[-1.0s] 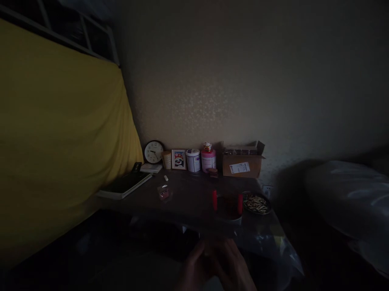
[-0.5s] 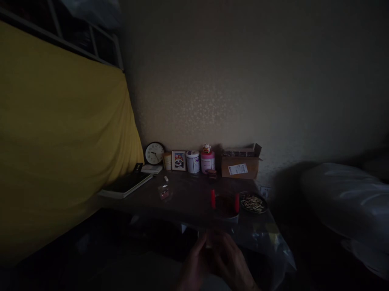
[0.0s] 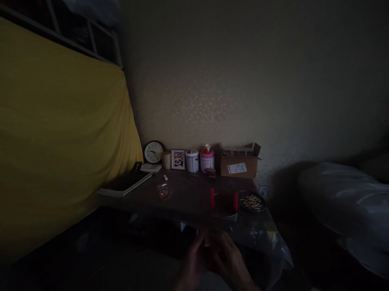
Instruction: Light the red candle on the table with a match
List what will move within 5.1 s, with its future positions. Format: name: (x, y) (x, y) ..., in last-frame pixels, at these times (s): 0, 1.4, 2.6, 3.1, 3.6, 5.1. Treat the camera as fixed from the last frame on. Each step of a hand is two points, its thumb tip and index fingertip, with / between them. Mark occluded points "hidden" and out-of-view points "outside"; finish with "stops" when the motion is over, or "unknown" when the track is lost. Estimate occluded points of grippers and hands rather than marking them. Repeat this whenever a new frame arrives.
small matchbox: (207, 240) (209, 241) (207, 247) (211, 256) stops
left hand: (203, 231)/(216, 232) (206, 234)/(218, 233) (206, 237)/(213, 236) (208, 242)/(217, 245) (210, 245)/(218, 247) (208, 245)/(214, 239)
right hand: (216, 249)/(208, 237) (216, 249)/(209, 234) (214, 249)/(212, 252) (220, 244)/(215, 246) (221, 258)/(216, 254) (226, 245)/(223, 246)

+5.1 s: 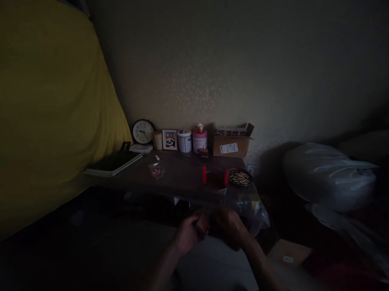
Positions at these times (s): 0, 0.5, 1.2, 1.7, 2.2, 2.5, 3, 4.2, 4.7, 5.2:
small matchbox: (202, 224) (202, 218) (199, 215) (198, 213) (199, 216) (200, 211) (198, 213) (200, 211) (199, 211) (195, 204)
left hand: (199, 215)/(205, 210) (196, 214)/(201, 202) (194, 210)/(197, 202) (195, 209)/(199, 201) (195, 209)/(198, 211) (195, 210)/(198, 202) (197, 211)/(199, 204) (199, 212)/(201, 207) (197, 211)/(200, 207) (194, 204)/(199, 199)
right hand: (216, 214)/(213, 215) (216, 208)/(214, 210) (208, 214)/(207, 215) (204, 219)/(204, 221) (204, 219)/(204, 222) (207, 216)/(208, 217) (215, 208)/(217, 210) (212, 209)/(211, 209) (211, 214)/(206, 208) (213, 207)/(208, 203)

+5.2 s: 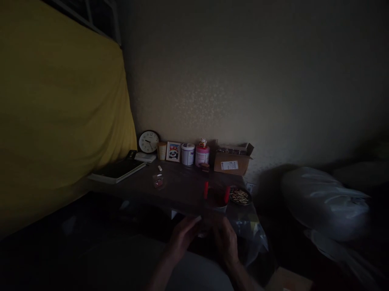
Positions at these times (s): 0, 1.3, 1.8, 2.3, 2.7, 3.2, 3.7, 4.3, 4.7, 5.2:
small matchbox: (198, 220) (191, 195) (183, 197) stops
wooden matchstick: hidden (228, 196) (219, 192) (214, 186) (212, 183) (210, 181) (209, 182) (209, 181) (210, 182) hidden
left hand: (197, 220)/(201, 215) (188, 196)/(190, 193) (181, 198)/(181, 196) stops
right hand: (214, 224)/(209, 219) (237, 202)/(233, 204) (224, 194)/(223, 195) (219, 189)/(219, 191) (217, 185)/(216, 187) (214, 183)/(214, 185) (213, 182)/(213, 185) (213, 182)/(212, 184) (214, 183)/(214, 185) (250, 197)/(251, 200)

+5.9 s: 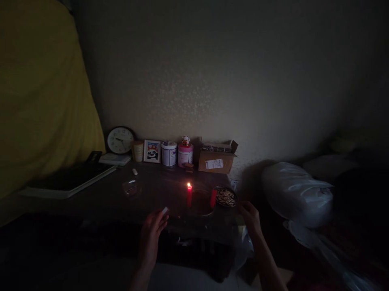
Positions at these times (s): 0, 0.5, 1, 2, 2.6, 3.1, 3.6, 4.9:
small matchbox: (164, 211) (165, 211) (164, 211) (190, 235) stops
left hand: (162, 213)/(162, 210) (164, 212)/(163, 211) (163, 210)/(163, 210) (189, 237)/(190, 225) (190, 239)/(189, 225) (191, 241)/(190, 224) (190, 240)/(190, 224) (189, 243)/(190, 225)
right hand: (237, 204)/(237, 204) (229, 189)/(229, 189) (232, 188)/(232, 188) (191, 241)/(192, 232) (191, 244)/(191, 234) (194, 238)/(191, 234) (194, 238)/(190, 236) (192, 243)/(191, 238)

